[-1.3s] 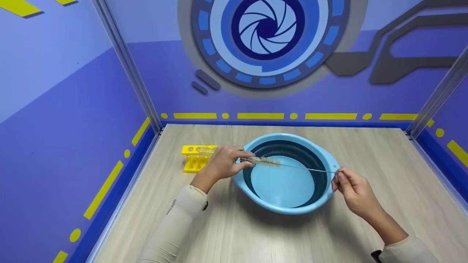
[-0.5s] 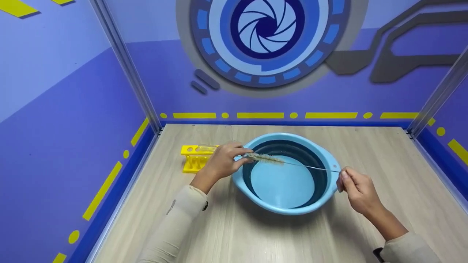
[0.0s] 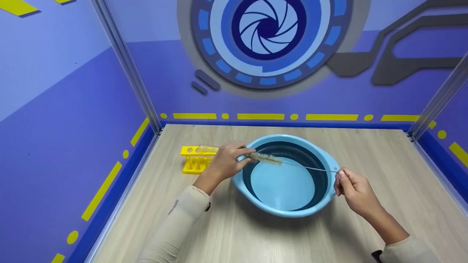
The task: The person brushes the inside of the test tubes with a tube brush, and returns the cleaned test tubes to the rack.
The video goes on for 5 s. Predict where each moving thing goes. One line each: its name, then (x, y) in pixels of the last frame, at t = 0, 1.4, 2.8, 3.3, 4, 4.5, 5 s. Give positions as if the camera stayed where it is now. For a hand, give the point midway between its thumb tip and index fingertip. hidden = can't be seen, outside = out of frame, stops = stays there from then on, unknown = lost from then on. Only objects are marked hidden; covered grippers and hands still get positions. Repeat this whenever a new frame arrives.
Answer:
wire tube brush with tan bristles: (295, 165) (268, 167) (268, 170) (266, 166) (266, 166) (268, 168) (271, 171)
clear glass test tube: (229, 153) (250, 162) (249, 164) (248, 160) (248, 160) (249, 164) (249, 165)
left hand: (258, 158) (279, 170) (277, 172) (278, 168) (279, 170) (278, 173) (279, 176)
right hand: (338, 182) (299, 180) (299, 182) (299, 183) (297, 180) (304, 178) (311, 181)

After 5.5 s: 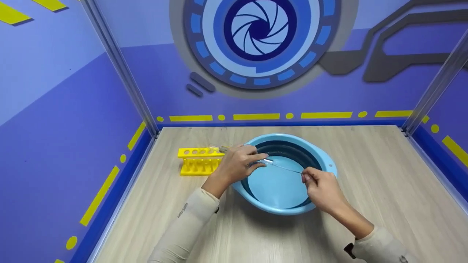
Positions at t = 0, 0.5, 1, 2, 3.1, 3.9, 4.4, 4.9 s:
wire tube brush with tan bristles: (268, 162) (271, 164) (279, 167) (284, 167) (292, 168) (294, 165) (286, 167) (283, 168)
clear glass test tube: (241, 155) (239, 158) (235, 161) (228, 158) (224, 159) (224, 160) (225, 158) (231, 159)
left hand: (270, 165) (267, 166) (262, 168) (253, 164) (251, 164) (253, 163) (255, 162) (258, 164)
right hand: (305, 181) (310, 179) (321, 177) (329, 178) (338, 178) (341, 175) (331, 176) (325, 176)

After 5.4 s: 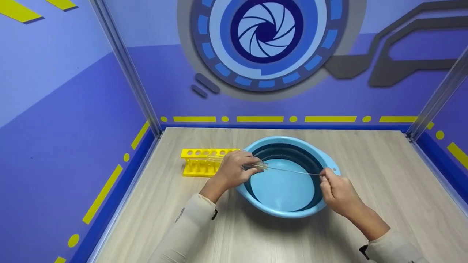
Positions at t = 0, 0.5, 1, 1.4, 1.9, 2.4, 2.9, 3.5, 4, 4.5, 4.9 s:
wire tube brush with tan bristles: (282, 169) (277, 166) (271, 168) (268, 169) (268, 171) (269, 168) (265, 170) (267, 176) (270, 176) (279, 179) (280, 176)
clear glass test tube: (238, 162) (251, 161) (254, 163) (253, 166) (251, 166) (252, 162) (249, 164) (249, 170) (246, 168) (238, 165) (235, 163)
left hand: (264, 168) (278, 169) (283, 172) (282, 172) (281, 173) (280, 171) (276, 176) (274, 181) (269, 181) (262, 176) (259, 172)
right hand: (323, 181) (315, 177) (307, 180) (302, 181) (303, 183) (305, 187) (303, 189) (306, 191) (310, 193) (318, 197) (320, 195)

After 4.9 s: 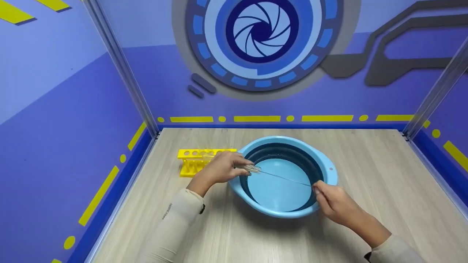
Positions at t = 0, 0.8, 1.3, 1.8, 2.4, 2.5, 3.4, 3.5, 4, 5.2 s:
wire tube brush with tan bristles: (276, 176) (284, 171) (287, 173) (287, 173) (273, 173) (270, 174) (257, 172) (257, 171) (257, 173) (260, 177)
clear glass test tube: (232, 163) (224, 156) (222, 157) (222, 162) (228, 166) (232, 168) (242, 168) (242, 168) (241, 169) (238, 169)
left hand: (255, 172) (250, 163) (247, 161) (250, 167) (257, 172) (259, 173) (270, 174) (270, 173) (268, 175) (263, 177)
right hand: (316, 195) (329, 191) (334, 191) (331, 185) (316, 185) (309, 186) (293, 186) (292, 184) (292, 187) (302, 196)

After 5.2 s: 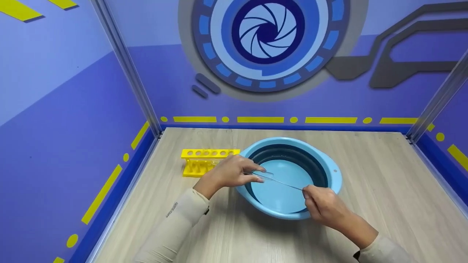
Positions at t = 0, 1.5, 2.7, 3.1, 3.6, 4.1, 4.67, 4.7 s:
wire tube brush with tan bristles: (265, 178) (304, 186) (299, 193) (298, 192) (292, 188) (289, 186) stops
clear glass test tube: (242, 169) (201, 163) (219, 142) (219, 140) (220, 147) (221, 149) hidden hidden
left hand: (267, 178) (221, 165) (229, 130) (229, 131) (227, 139) stops
right hand: (307, 198) (341, 198) (334, 201) (333, 201) (325, 189) (321, 185) stops

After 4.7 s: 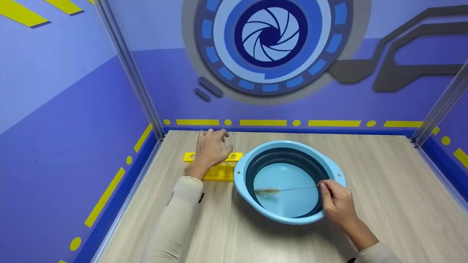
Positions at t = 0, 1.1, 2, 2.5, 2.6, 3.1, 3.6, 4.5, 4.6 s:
wire tube brush with tan bristles: (291, 189) (293, 194) (297, 192) (303, 184) (306, 181) (313, 175) (316, 170) (306, 173) (304, 173)
clear glass test tube: (231, 150) (230, 148) (231, 143) (232, 144) (231, 143) (236, 158) (240, 163) (244, 164) (245, 164)
left hand: (233, 143) (236, 141) (239, 133) (244, 135) (245, 135) (260, 154) (262, 162) (268, 169) (271, 169)
right hand: (322, 189) (326, 198) (332, 199) (344, 193) (347, 191) (358, 190) (366, 188) (354, 185) (350, 184)

